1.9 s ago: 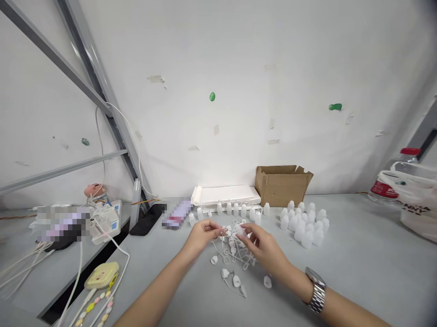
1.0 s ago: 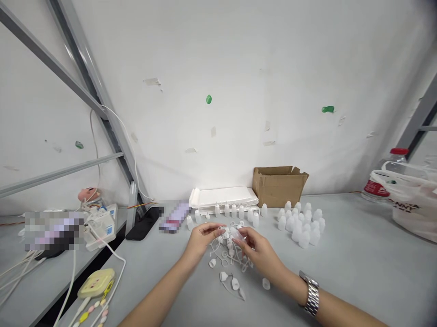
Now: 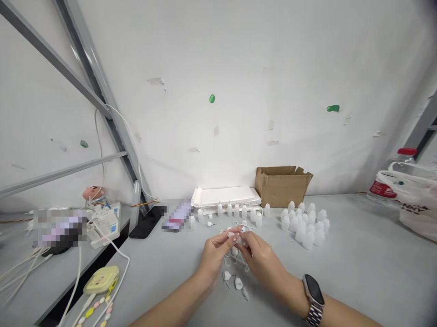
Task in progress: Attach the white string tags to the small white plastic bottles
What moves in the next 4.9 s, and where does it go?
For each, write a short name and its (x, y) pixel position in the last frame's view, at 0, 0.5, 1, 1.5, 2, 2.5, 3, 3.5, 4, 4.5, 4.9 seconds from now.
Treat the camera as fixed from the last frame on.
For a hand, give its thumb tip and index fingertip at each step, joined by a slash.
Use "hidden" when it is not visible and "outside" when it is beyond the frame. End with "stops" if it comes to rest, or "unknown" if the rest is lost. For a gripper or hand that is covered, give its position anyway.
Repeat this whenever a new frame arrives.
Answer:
small white plastic bottle: (238, 239) (236, 240) (238, 238) (236, 239) (234, 237) (235, 237) (233, 239) (236, 231) (235, 227) stops
white string tag: (231, 234) (227, 235) (229, 237) (226, 243) (221, 246) (225, 237) (226, 234) (229, 226) hidden hidden hidden
left hand: (237, 235)/(240, 227) (229, 229)/(239, 232) (231, 229)/(237, 226) (232, 231)/(239, 236) (226, 226)/(233, 223) (230, 228)/(237, 229) (229, 227)/(238, 230) (224, 220)/(240, 224) (220, 219)/(226, 220) (219, 241)/(228, 239) (218, 236)/(229, 228)
right hand: (241, 242)/(237, 244) (234, 241)/(236, 247) (233, 241)/(234, 241) (234, 238)/(238, 249) (235, 240)/(237, 243) (237, 235)/(239, 250) (231, 240)/(234, 248) (240, 227)/(234, 241) (239, 229)/(239, 233) stops

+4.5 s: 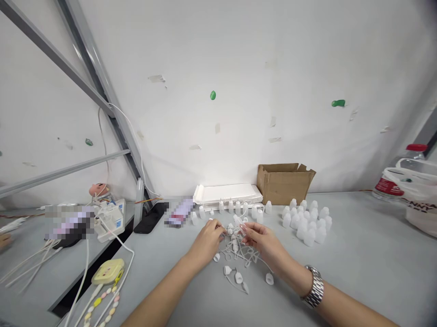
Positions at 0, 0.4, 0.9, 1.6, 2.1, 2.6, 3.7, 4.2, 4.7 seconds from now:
small white plastic bottle: (238, 222) (236, 224) (236, 225) (237, 225) (233, 235) stops
left hand: (221, 237)/(229, 235) (220, 232)/(230, 225) (225, 235)/(231, 231) (223, 226)/(222, 218) (227, 225)/(228, 219) (229, 226)/(230, 225) (226, 223)/(227, 223) stops
right hand: (242, 226)/(241, 229) (240, 228)/(240, 231) (240, 228)/(240, 232) (240, 229)/(238, 232) (233, 241)/(234, 240) (235, 239)/(237, 246) (239, 232)/(238, 242) (237, 232)/(238, 241) (236, 237)/(238, 240)

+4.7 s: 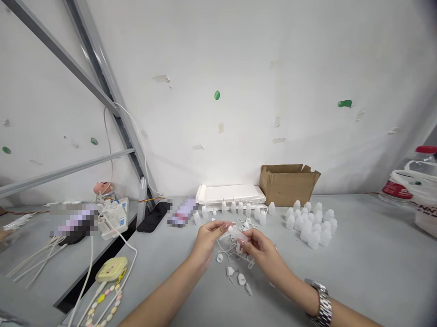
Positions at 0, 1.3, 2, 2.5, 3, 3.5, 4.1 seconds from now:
small white plastic bottle: (238, 234) (246, 226) (242, 233) stops
white string tag: (226, 235) (240, 223) (234, 230) stops
white nozzle tip: (230, 229) (240, 217) (233, 224) (232, 227) stops
left hand: (229, 224)/(231, 224) (223, 217)/(229, 216) (224, 220)/(224, 216) (225, 221)/(224, 218) (225, 221)/(224, 219) (228, 224)/(226, 222) (230, 226)/(229, 224)
right hand: (239, 237)/(241, 241) (250, 225)/(243, 235) (246, 229)/(239, 243) (242, 229)/(240, 245) (242, 230)/(240, 246) (242, 231)/(248, 250) (242, 233)/(248, 251)

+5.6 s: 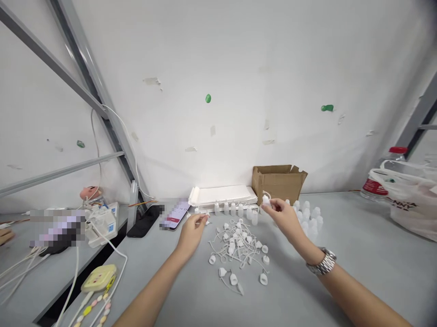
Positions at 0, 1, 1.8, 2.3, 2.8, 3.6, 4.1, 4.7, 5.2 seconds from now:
small white plastic bottle: (267, 203) (262, 220) stops
white nozzle tip: (265, 198) (261, 216) stops
small white plastic bottle: hidden hidden (279, 221) (275, 226) (256, 216) (240, 229) (232, 245) (233, 238) (230, 238)
white string tag: hidden hidden hidden (228, 237) (215, 218) (214, 219) (220, 232) (224, 232) (216, 227)
left hand: (208, 217)/(211, 217) (227, 240)/(229, 233) (230, 247)/(236, 251) (227, 236)/(231, 237) (219, 222)/(218, 218) (216, 218)/(217, 221) (220, 221)/(220, 226) (228, 229)/(230, 228) (225, 226)/(230, 226)
right hand: (262, 205)/(267, 208) (264, 226)/(263, 221) (283, 217)/(281, 217) (276, 223)/(278, 225) (251, 217)/(260, 225) (236, 231)/(237, 236) (227, 249)/(233, 256) (237, 240)/(229, 232) (234, 245)/(229, 237)

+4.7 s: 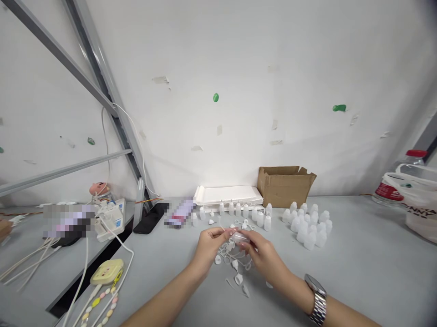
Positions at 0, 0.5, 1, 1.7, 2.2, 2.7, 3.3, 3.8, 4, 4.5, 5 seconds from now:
white string tag: (229, 233) (222, 227) (222, 226) (222, 227) (226, 229) (224, 228) (224, 225) (225, 220) (224, 221) (225, 220) (228, 221)
left hand: (234, 230)/(236, 229) (231, 227)/(236, 227) (234, 230)/(241, 227) (233, 228)/(238, 238) (229, 225)/(237, 225) (232, 227)/(241, 233) (227, 224)/(235, 224) (230, 224)/(239, 225) (232, 227)/(239, 229) (229, 224)/(241, 230) (232, 227)/(237, 227)
right hand: (243, 241)/(235, 233) (240, 245)/(235, 238) (240, 249)/(234, 238) (235, 240)/(235, 253) (234, 240)/(235, 239) (242, 235)/(240, 248) (242, 232)/(239, 246) (242, 231)/(237, 249) (241, 232)/(238, 249) (242, 232)/(238, 251) (235, 239)/(235, 250)

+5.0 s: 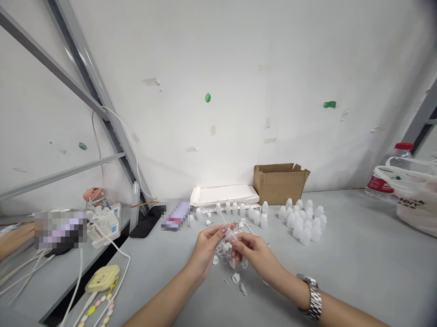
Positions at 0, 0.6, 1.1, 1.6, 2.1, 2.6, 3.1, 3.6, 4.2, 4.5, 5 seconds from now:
small white plastic bottle: (231, 239) (233, 232) (234, 239) (234, 237) (230, 236) (232, 235) (232, 234) (238, 224) (234, 226) (234, 226) (230, 234)
white string tag: (224, 221) (228, 218) (227, 221) (225, 220) (218, 220) (217, 221) (217, 220) (229, 210) (224, 214) (224, 214) (224, 222)
white nozzle tip: (208, 223) (208, 223) (208, 223) (208, 223) (208, 223) (208, 223) (208, 223) (208, 223) (208, 221) (209, 220) (220, 223)
left hand: (227, 227)/(233, 227) (223, 223)/(235, 223) (231, 230)/(237, 230) (229, 229)/(235, 226) (225, 223)/(233, 227) (228, 226)/(236, 227) (223, 223)/(234, 222) (210, 220)/(212, 214) (205, 231)/(215, 228) (206, 228)/(214, 221) (218, 222)/(217, 215)
right hand: (230, 239)/(231, 250) (232, 235)/(235, 248) (231, 240)/(237, 254) (231, 241)/(231, 246) (232, 235)/(231, 250) (233, 235)/(236, 251) (239, 231)/(233, 248) (243, 223)/(241, 236) (239, 227)/(237, 239) (238, 228)/(239, 239) (232, 236)/(237, 242)

